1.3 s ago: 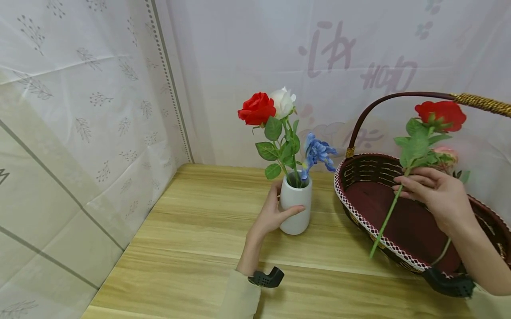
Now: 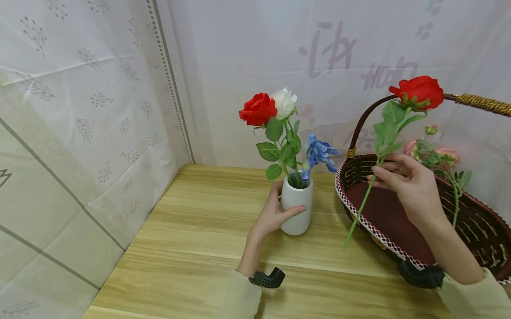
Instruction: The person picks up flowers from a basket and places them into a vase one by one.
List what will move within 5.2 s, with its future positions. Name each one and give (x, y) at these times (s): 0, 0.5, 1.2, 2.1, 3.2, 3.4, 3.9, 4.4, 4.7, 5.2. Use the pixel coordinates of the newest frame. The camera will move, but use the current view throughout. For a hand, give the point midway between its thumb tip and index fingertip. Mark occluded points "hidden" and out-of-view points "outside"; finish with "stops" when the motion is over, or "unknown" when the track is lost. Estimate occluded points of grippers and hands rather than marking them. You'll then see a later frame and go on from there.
red rose with leafy stem: (390, 138) (395, 125) (402, 115) (412, 112) (375, 124) (368, 125) (354, 132) (346, 134) (340, 134) (333, 135)
right hand: (373, 165) (376, 150) (380, 134) (378, 126) (341, 147) (336, 153) (327, 162) (319, 160) (316, 165) (312, 169)

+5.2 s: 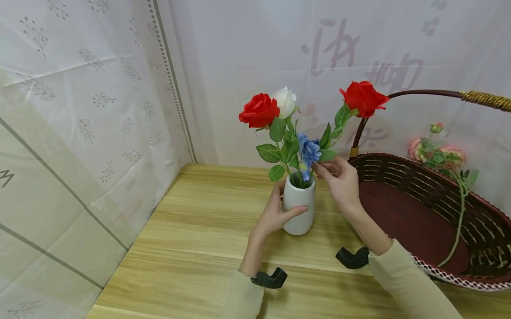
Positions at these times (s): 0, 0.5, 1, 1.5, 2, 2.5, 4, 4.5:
red rose with leafy stem: (335, 134) (328, 135) (323, 137) (323, 138) (324, 138) (325, 140) stops
right hand: (314, 168) (305, 168) (304, 169) (303, 170) (306, 172) (308, 176) (347, 179) (372, 181)

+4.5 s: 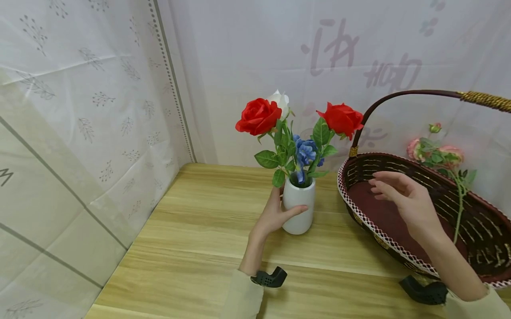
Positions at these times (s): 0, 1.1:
right hand: (371, 180) (419, 184)

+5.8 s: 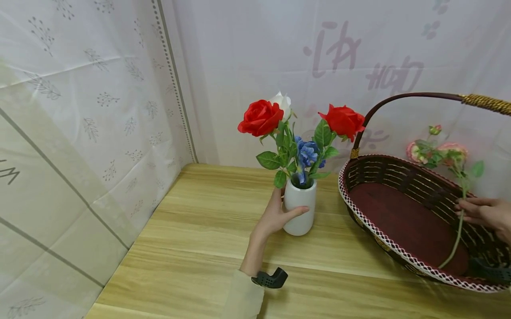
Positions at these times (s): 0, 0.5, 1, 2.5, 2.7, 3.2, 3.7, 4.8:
pink peony sprig with bud: hidden hidden hidden (453, 153) (442, 153) (419, 161) (401, 165) (393, 161)

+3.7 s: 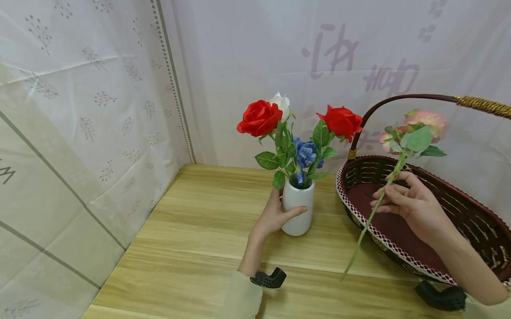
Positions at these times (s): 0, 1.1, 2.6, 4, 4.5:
pink peony sprig with bud: (398, 165) (391, 161) (417, 153) (451, 117) (427, 120)
right hand: (382, 183) (368, 184) (375, 177) (409, 123) (379, 132)

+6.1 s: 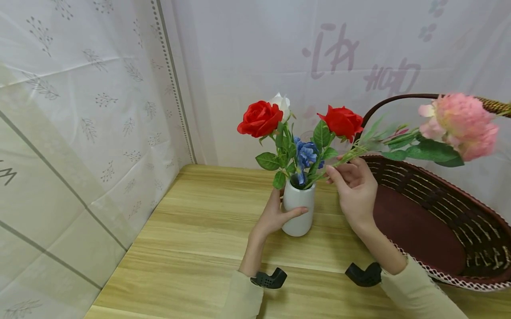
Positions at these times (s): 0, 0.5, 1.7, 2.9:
pink peony sprig with bud: (370, 146) (362, 151) (354, 163) (352, 158)
right hand: (328, 165) (320, 170) (314, 180) (316, 178)

